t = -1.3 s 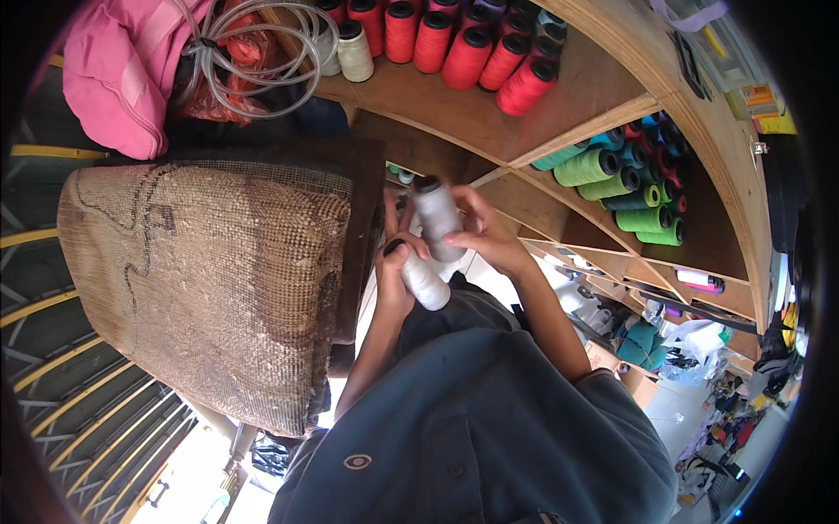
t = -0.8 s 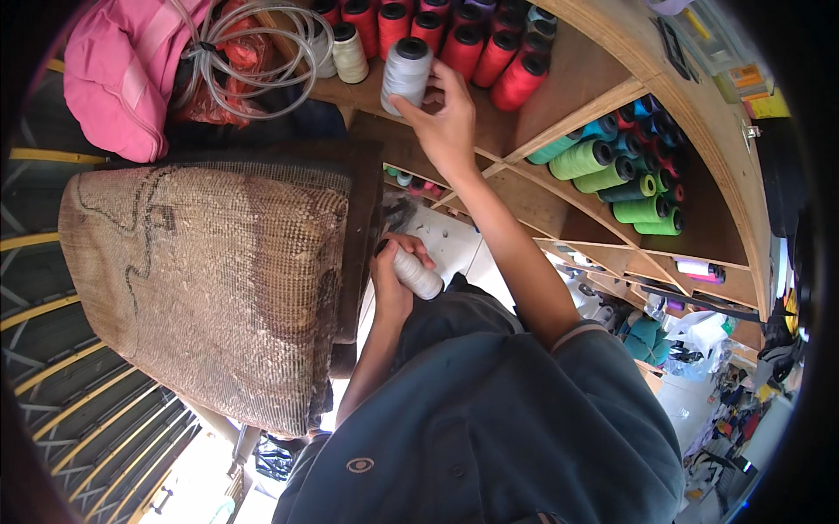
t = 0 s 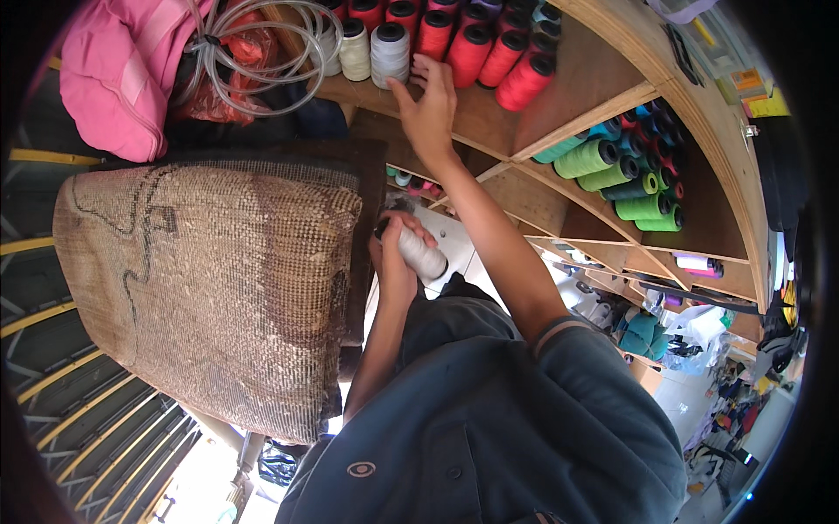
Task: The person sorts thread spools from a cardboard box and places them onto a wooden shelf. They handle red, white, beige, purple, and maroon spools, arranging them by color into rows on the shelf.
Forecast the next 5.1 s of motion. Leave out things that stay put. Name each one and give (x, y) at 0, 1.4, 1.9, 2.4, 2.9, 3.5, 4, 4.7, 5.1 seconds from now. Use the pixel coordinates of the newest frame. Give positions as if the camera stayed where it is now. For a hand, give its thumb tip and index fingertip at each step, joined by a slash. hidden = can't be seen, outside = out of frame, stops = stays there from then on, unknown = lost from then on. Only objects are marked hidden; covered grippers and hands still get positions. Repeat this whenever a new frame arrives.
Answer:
white thread spool: (418, 252) (428, 71) stops
bright white thread spool: hidden hidden hidden (635, 406) (623, 376) (610, 365) (631, 425) (631, 463) (636, 464)
beige spool with green core: hidden hidden hidden (575, 442) (575, 442) (575, 442) (569, 431) (614, 447) (617, 450)
cream thread spool: hidden hidden hidden (614, 424) (614, 424) (614, 424) (614, 424) (615, 424) (602, 410)
left hand: (397, 215)/(409, 225) (438, 165)/(437, 145) (570, 334)/(573, 334) (603, 388)/(596, 391) (609, 368)/(612, 362) (605, 350)/(601, 344) (621, 405)/(619, 399) (616, 449)/(609, 445) (619, 449)/(612, 448)
right hand: (392, 83)/(417, 60) (451, 158)/(454, 137) (549, 352)/(572, 330) (559, 431)/(563, 431) (565, 447)/(568, 445) (566, 448)/(565, 449) (564, 435)/(567, 438) (612, 425)/(613, 427) (603, 409)/(608, 406)

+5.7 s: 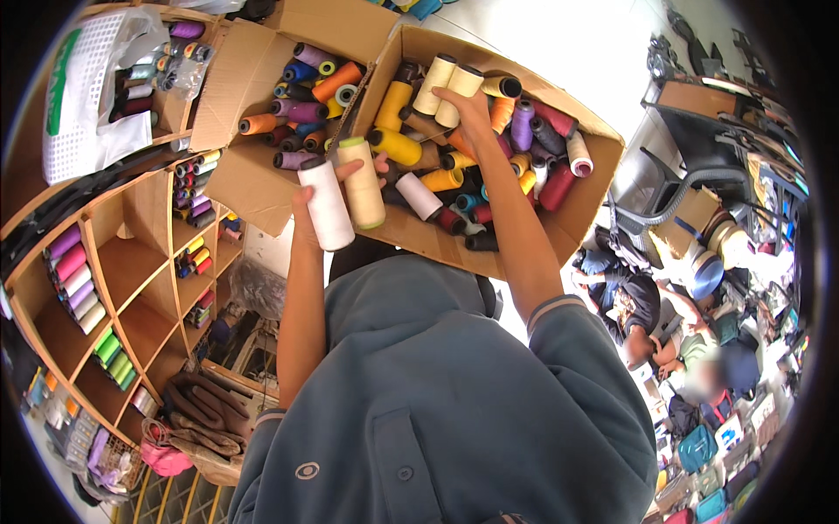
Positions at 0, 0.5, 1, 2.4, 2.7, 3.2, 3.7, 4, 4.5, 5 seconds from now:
bright white thread spool: (325, 204) (349, 213) (165, 409) (209, 467) (185, 459) (173, 444) (172, 435) stops
beige spool with green core: (361, 183) (381, 195) (232, 338) (207, 438) (184, 431) (173, 419) (170, 413) stops
cream thread spool: (458, 97) (429, 176) (328, 250) (182, 402) (159, 395) (143, 403) (136, 388) stops
cream thread spool: (434, 85) (404, 168) (250, 288) (193, 431) (171, 425) (162, 415) (159, 412) (157, 414) (147, 405) (133, 389)
left hand: (298, 192)/(362, 161) (312, 186)/(381, 178) (196, 367)/(224, 351) (233, 452)/(213, 440) (207, 446)/(188, 430) (191, 432)/(177, 418) (187, 421)/(171, 409) stops
right hand: (434, 92)/(440, 78) (429, 158)/(419, 143) (359, 245)/(310, 179) (167, 385)/(184, 398) (149, 383)/(162, 390) (148, 400)/(137, 394) (140, 383)/(129, 379) (141, 383)/(130, 375) (153, 400)/(147, 390) (137, 380)/(128, 378)

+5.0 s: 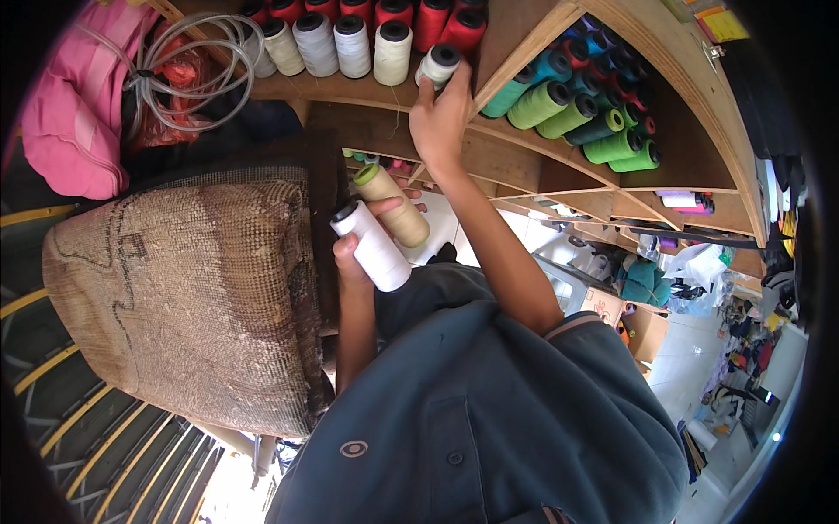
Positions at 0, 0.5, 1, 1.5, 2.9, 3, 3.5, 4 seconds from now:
bright white thread spool: (372, 246) (364, 245) (369, 237) (369, 198) (418, 75) (425, 74) (422, 70) (421, 66)
beige spool with green core: (391, 206) (386, 206) (395, 170) (436, 83) (458, 64) stops
cream thread spool: (437, 68) (432, 41) stops
left hand: (345, 243)/(399, 203) (342, 240)/(395, 197) (345, 235)/(396, 186) (356, 176)/(371, 154) (438, 81)/(401, 51) (441, 81)/(404, 49) (419, 100)/(399, 85) (423, 99)/(373, 69)
right hand: (426, 77)/(447, 57) (408, 95)/(438, 73) (397, 204)/(404, 159) (415, 98)/(455, 75) (422, 127)/(438, 89) (419, 127)/(440, 91) (417, 110)/(433, 102) (423, 118)/(435, 108)

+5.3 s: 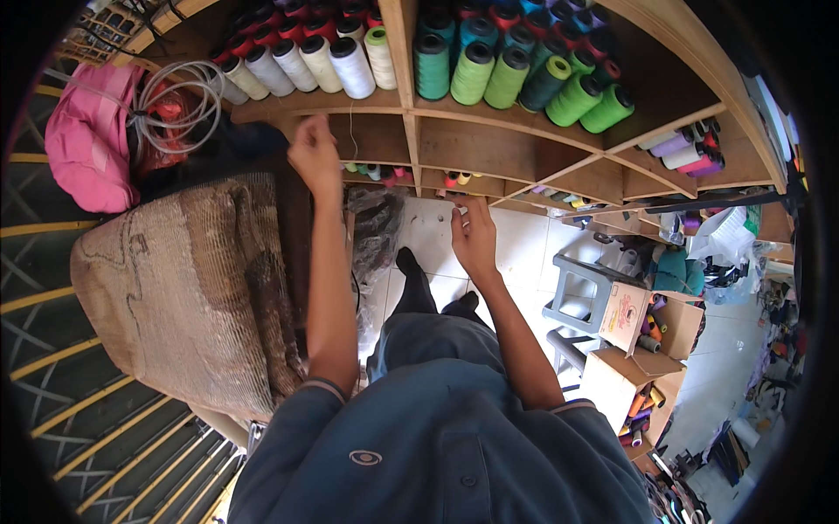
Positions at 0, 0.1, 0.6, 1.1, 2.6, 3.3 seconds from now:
left hand: (325, 120)/(328, 120) (304, 104)/(305, 107) (343, 113)/(345, 114) (297, 102)/(294, 91) (484, 115)/(477, 117) (441, 106)/(431, 97)
right hand: (455, 214)/(456, 203) (462, 225)/(463, 215) (413, 175)/(408, 173) (333, 126)/(330, 106) (520, 159)/(517, 135) (477, 145)/(477, 106)

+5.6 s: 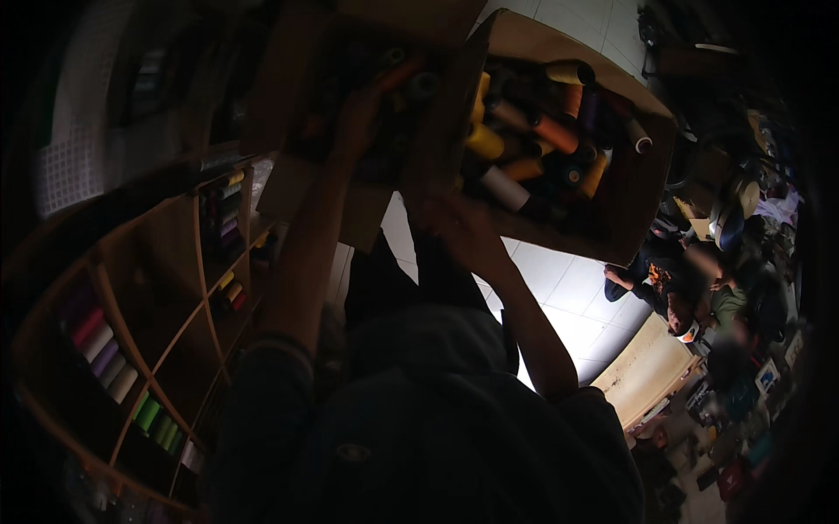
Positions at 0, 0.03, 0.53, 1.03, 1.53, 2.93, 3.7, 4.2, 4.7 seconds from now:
plum purple thread spool: hidden hidden (282, 165) (304, 186) (276, 231) (272, 211) (270, 272) (268, 320) (255, 347)
slim lavender thread spool: hidden hidden hidden (351, 135) (286, 193) (298, 170) (287, 232) (261, 283) (242, 313)
thick lilac thread spool: hidden hidden hidden hidden hidden (329, 155) (315, 204) (277, 252) (252, 283)
mauve thread spool: hidden hidden hidden (354, 47) (354, 47) (354, 47) (361, 45) (345, 47) (337, 122)
left hand: (374, 111)/(379, 88) (371, 113)/(377, 90) (264, 179)/(244, 167) (291, 161)/(302, 156) (261, 212)/(296, 195) (239, 203)/(296, 167) (237, 277)/(267, 251) (234, 334)/(237, 299) (226, 360)/(226, 331)
right hand: (430, 210)/(417, 196) (429, 203)/(415, 190) (361, 151)/(356, 141) (337, 129)/(346, 110) (327, 117)/(327, 116) (316, 118)/(328, 107) (368, 50)/(357, 37) (362, 50)/(360, 34) (350, 73)/(359, 52)

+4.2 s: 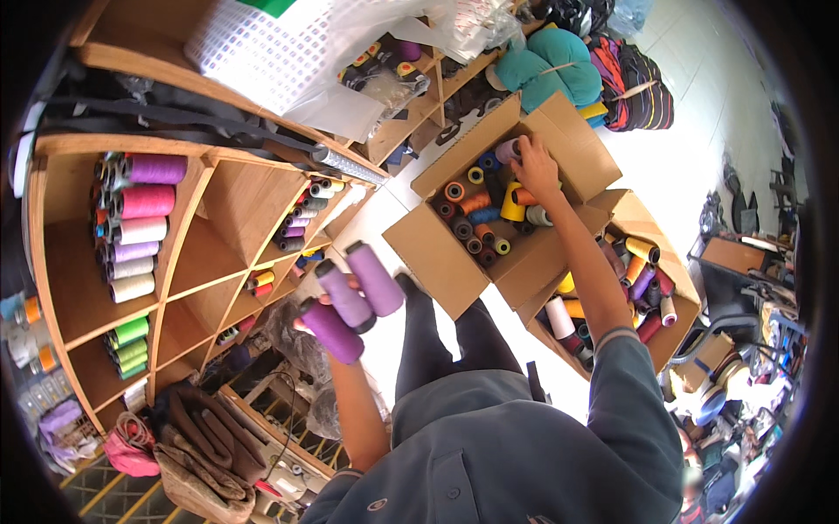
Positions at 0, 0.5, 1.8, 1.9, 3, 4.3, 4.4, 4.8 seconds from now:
plum purple thread spool: (332, 330) (306, 347) (311, 428) (317, 427) (462, 347) (317, 426) (303, 426) (277, 420)
slim lavender thread spool: (345, 296) (314, 311) (324, 407) (332, 406) (494, 307) (326, 399) (309, 402) (277, 396)
thick lilac thread spool: (375, 279) (343, 292) (357, 403) (368, 403) (536, 299) (354, 388) (333, 391) (291, 387)
mauve thread spool: (509, 151) (506, 218) (414, 405) (444, 398) (635, 278) (419, 378) (388, 375) (311, 336)
dark violet thread spool: (641, 282) (641, 282) (641, 282) (641, 282) (631, 290) (380, 405) (352, 397) (292, 355)
left hand: (287, 323)/(316, 296) (266, 341)/(290, 317) (279, 408)/(302, 414) (282, 407)/(307, 412) (410, 313)/(468, 311) (279, 411)/(304, 413) (270, 413)/(290, 415) (249, 409)/(261, 406)
right hand: (515, 159)/(522, 146) (536, 191)/(540, 175) (422, 382)/(401, 365) (457, 375)/(440, 356) (629, 283)/(642, 262) (416, 351)/(397, 318) (379, 349)/(369, 317) (294, 318)/(297, 292)

